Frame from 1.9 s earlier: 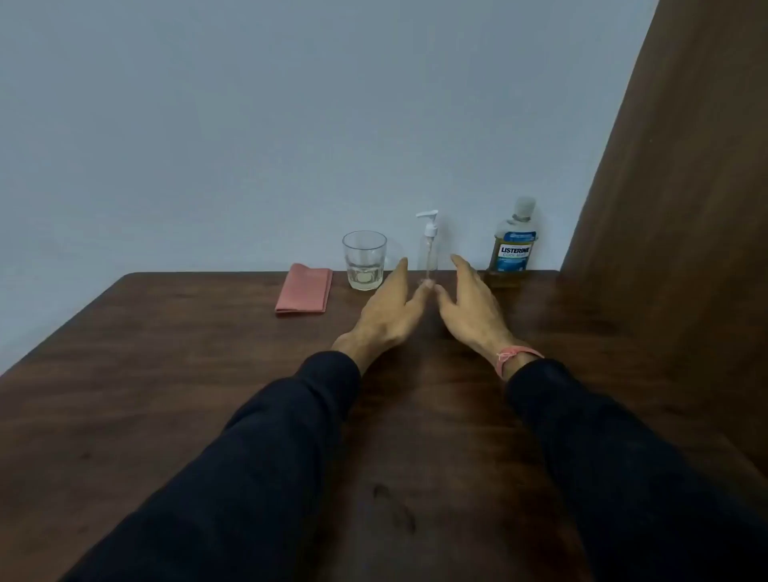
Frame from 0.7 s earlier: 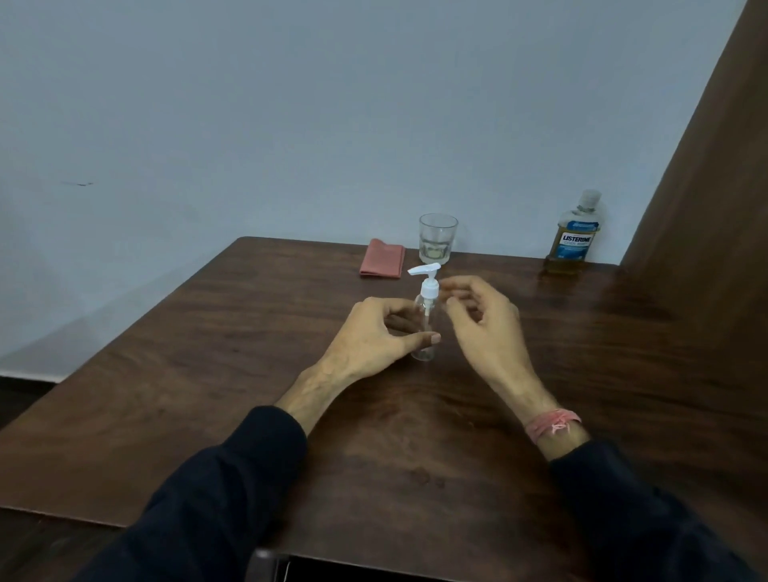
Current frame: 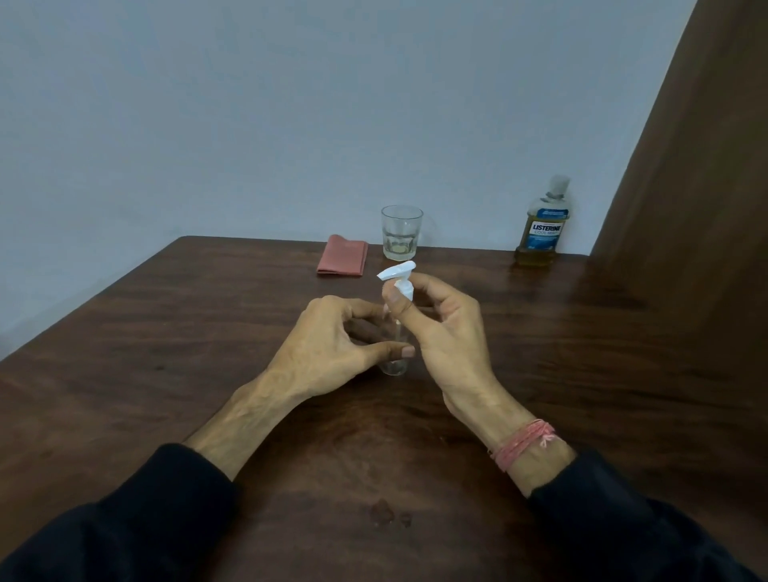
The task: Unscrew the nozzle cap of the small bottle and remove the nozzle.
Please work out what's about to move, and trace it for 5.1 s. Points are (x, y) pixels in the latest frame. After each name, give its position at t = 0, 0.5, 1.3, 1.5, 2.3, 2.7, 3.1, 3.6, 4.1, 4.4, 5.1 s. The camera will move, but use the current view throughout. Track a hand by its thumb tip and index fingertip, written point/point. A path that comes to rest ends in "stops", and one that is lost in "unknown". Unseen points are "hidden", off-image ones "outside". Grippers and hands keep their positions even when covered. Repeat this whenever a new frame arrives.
white pump nozzle: (403, 289) (398, 286) (399, 285) (400, 287) (403, 290) (414, 273) (462, 241) (484, 252) (432, 333) (429, 340) (422, 337)
left hand: (410, 348)/(400, 322) (408, 349)/(399, 327) (409, 349)/(393, 324) (410, 350)/(395, 323) (412, 355)/(398, 328) (413, 354)/(396, 321) (414, 356)/(399, 322) (401, 349)/(384, 304) (400, 352)/(386, 317) (398, 353)/(388, 315) (414, 354)/(389, 293)
right hand: (389, 288)/(386, 284) (391, 295)/(406, 270) (396, 300)/(407, 279) (408, 299)/(401, 278) (392, 302)/(407, 277) (415, 282)/(421, 257) (472, 245)/(472, 227) (494, 242)/(490, 242) (422, 310)/(437, 319) (415, 319)/(432, 325) (423, 305)/(437, 316)

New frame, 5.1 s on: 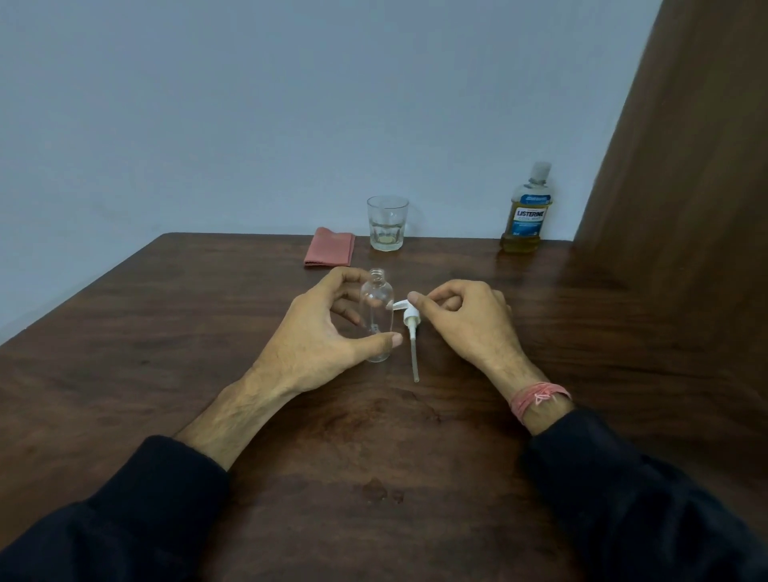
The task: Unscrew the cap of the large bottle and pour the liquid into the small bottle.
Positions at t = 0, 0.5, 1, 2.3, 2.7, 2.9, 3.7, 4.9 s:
Listerine mouthwash bottle: (528, 215) (528, 215) (532, 208) (491, 296) (501, 301) (498, 302) stops
translucent Listerine cap: (541, 170) (541, 170) (540, 170) (505, 228) (517, 234) (517, 235) (515, 232) (494, 210)
left hand: (403, 337)/(376, 278) (399, 311)/(366, 250) (389, 314)/(358, 248) (467, 211)/(455, 179) (507, 223)/(506, 215) (501, 230)/(505, 216) (534, 225)/(498, 217) (510, 202)/(469, 203)
right hand: (411, 291)/(426, 302) (501, 233)/(541, 218) (500, 210)/(545, 201) (437, 291)/(472, 288) (452, 294)/(468, 265) (451, 298)/(466, 264) stops

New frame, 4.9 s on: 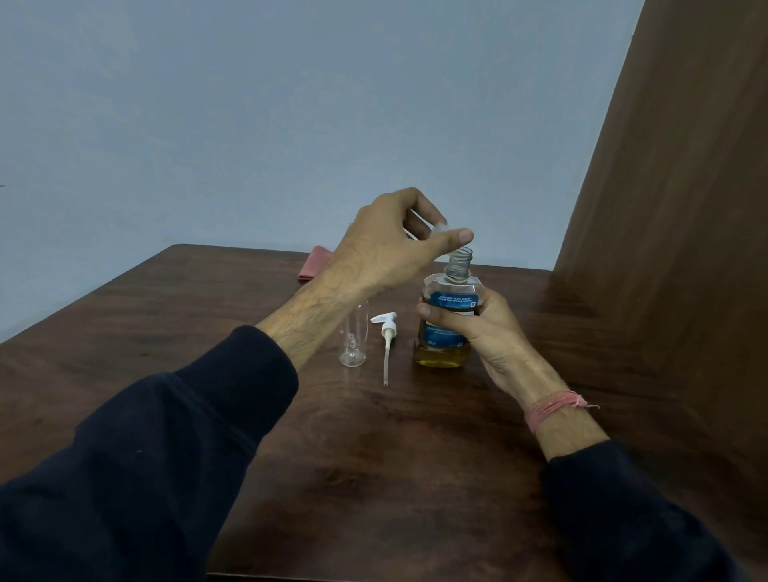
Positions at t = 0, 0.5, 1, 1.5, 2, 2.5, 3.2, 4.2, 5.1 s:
Listerine mouthwash bottle: (449, 316) (443, 313) (438, 308) (440, 302) (433, 295) (419, 295) (421, 297) (421, 287) (421, 285)
translucent Listerine cap: (440, 233) (340, 262) (299, 339) hidden hidden hidden hidden hidden hidden
left hand: (465, 229)/(433, 228) (343, 254)/(330, 259) (315, 344)/(293, 344) (377, 335)/(344, 278) (383, 325)/(357, 299) (385, 329)/(359, 304) stops
right hand: (419, 311)/(433, 281) (422, 310)/(430, 279) (424, 301)/(440, 270) (422, 303)/(440, 261) (414, 308)/(435, 264) (403, 318)/(410, 265) (411, 317)/(411, 266) (432, 304)/(414, 261) (436, 301)/(414, 259)

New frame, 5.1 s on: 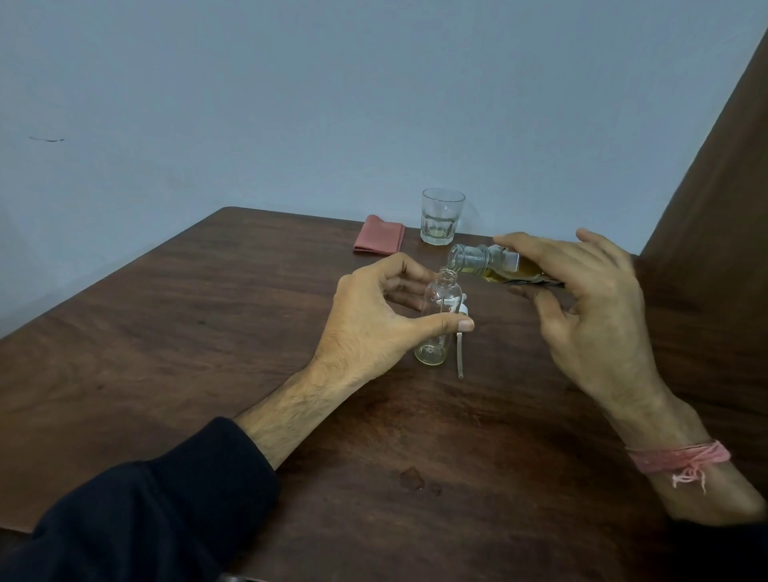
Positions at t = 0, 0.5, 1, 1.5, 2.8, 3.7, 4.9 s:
left hand: (468, 318)/(432, 287) (472, 318)/(435, 287) (471, 318)/(433, 285) (472, 320)/(434, 287) (471, 320)/(433, 287) (472, 318)/(434, 286) (457, 298)/(439, 281)

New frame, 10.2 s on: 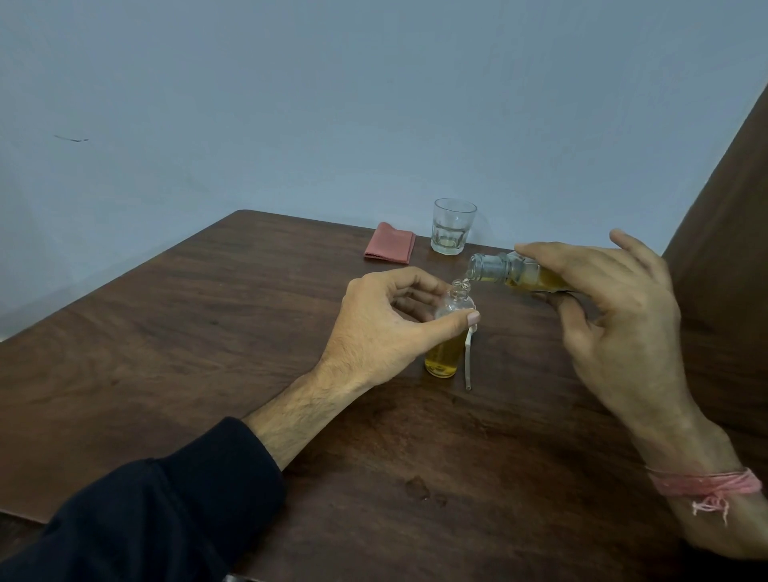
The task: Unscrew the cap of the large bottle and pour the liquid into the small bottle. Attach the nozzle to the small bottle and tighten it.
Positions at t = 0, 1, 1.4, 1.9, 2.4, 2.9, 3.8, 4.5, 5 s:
small clear bottle: (451, 329) (451, 329) (451, 330) (450, 330) (450, 331) (447, 329) (434, 315) stops
Listerine mouthwash bottle: (534, 272) (535, 273) (535, 274) (534, 273) (530, 277) (543, 284) (567, 308) stops
left hand: (468, 311)/(445, 297) (468, 312)/(447, 297) (466, 312)/(446, 297) (466, 312)/(450, 299) (468, 313)/(451, 296) (464, 321)/(448, 279) (444, 324)/(436, 258) (442, 321)/(431, 257) (438, 326)/(433, 258)
right hand: (563, 292)/(538, 244) (564, 290)/(535, 245) (563, 291)/(538, 244) (562, 290)/(535, 244) (551, 296)/(531, 249) (524, 298)/(558, 233) (559, 316)/(568, 268) (590, 250)/(672, 214) (568, 324)/(576, 267)

